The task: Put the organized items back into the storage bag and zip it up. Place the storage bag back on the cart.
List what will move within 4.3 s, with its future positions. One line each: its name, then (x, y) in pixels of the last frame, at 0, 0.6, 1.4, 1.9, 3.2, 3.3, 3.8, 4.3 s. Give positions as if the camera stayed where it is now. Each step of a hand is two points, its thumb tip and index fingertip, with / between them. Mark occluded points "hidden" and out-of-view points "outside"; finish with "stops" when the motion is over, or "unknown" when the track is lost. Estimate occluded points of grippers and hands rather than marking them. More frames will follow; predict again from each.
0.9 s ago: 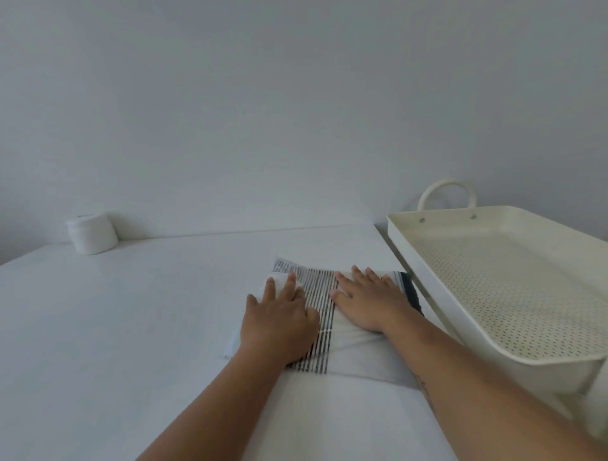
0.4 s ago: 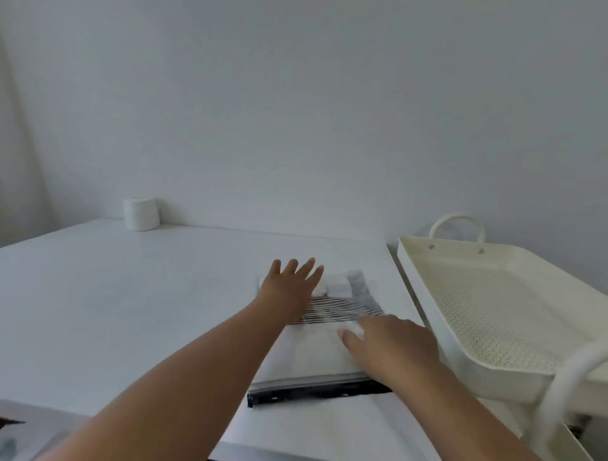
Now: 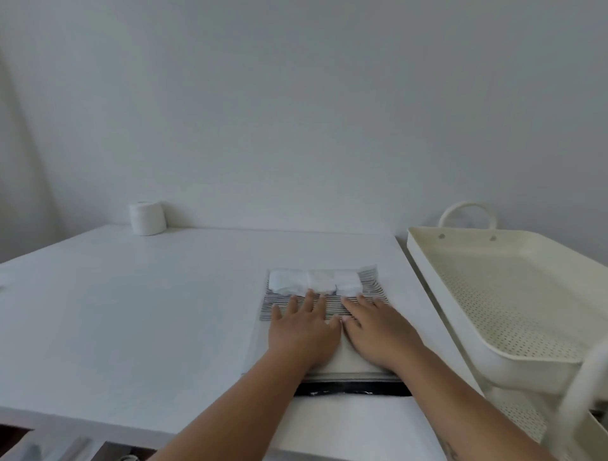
clear striped IKEA zip bag with white items: (328, 331) (337, 317) (338, 302) (332, 231) (564, 205) (550, 202) (520, 250) (518, 284)
left hand: (335, 313)/(322, 288) (324, 313)/(316, 289) (319, 325)/(314, 332) (321, 168)/(320, 174) (535, 119)/(539, 120) (527, 125)/(533, 127) (510, 222)/(522, 225) (539, 326)/(515, 324)
right hand: (344, 314)/(342, 293) (354, 308)/(356, 282) (365, 336)/(362, 340) (386, 174)/(378, 183) outside outside (573, 233)/(564, 241) (599, 322)/(575, 316)

